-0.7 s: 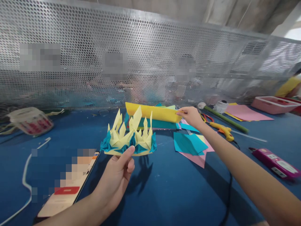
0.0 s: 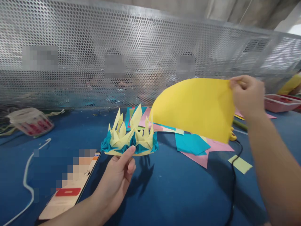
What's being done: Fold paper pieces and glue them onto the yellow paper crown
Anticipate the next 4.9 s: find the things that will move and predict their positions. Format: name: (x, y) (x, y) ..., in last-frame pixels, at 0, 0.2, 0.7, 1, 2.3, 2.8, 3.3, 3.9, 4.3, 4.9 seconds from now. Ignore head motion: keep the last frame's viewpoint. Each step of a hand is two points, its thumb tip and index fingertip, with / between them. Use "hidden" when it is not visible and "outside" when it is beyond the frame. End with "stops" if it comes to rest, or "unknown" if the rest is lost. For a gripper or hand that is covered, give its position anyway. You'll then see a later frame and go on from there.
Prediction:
large yellow paper sheet: (195, 107) (193, 125) (187, 181) (187, 181) (187, 181) (187, 181) (187, 181) (187, 181) (187, 181) (177, 182)
smaller yellow paper sheet: hidden hidden hidden hidden (181, 105) (190, 107) (190, 141) (191, 189) (190, 187) (184, 186)
left hand: (143, 146)/(125, 161) (142, 144)/(124, 157) (140, 144)/(123, 159) (140, 146)/(124, 159) (142, 144)/(126, 157) (141, 144)/(125, 160) (136, 145)/(119, 164) (138, 148)/(121, 167) (131, 150)/(129, 152) (127, 142)/(128, 142)

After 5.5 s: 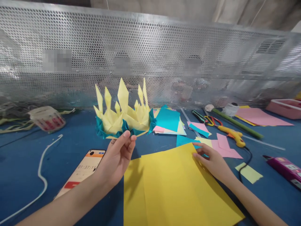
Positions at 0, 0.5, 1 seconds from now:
yellow paper crown with teal flowers: (125, 116) (129, 125) (132, 131)
large yellow paper sheet: (170, 187) (160, 187) (160, 187)
smaller yellow paper sheet: (178, 188) (170, 187) (169, 188)

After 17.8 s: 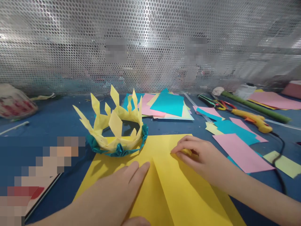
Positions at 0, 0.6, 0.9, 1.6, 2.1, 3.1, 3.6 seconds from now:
smaller yellow paper sheet: (167, 188) (168, 190) (168, 189) (168, 190) (168, 190) (170, 187) (173, 189)
left hand: (142, 219)/(150, 167) (156, 206)/(154, 158) (153, 211)/(152, 159) (151, 214)/(153, 161) (153, 215)/(154, 161) (145, 201)/(158, 173) (157, 200)/(167, 179)
right hand: (178, 151)/(171, 157) (176, 159)/(171, 159) (178, 158)/(168, 157) (179, 162)/(169, 158) (181, 162)/(170, 158) (180, 159)/(173, 152) (182, 158)/(176, 151)

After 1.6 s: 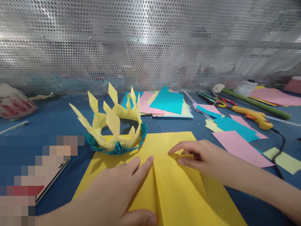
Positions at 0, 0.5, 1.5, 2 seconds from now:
left hand: (150, 211)/(152, 159) (152, 212)/(153, 159) (144, 198)/(157, 170) (156, 197)/(166, 177)
right hand: (178, 159)/(168, 155) (180, 159)/(169, 156) (179, 156)/(172, 150) (181, 155)/(175, 149)

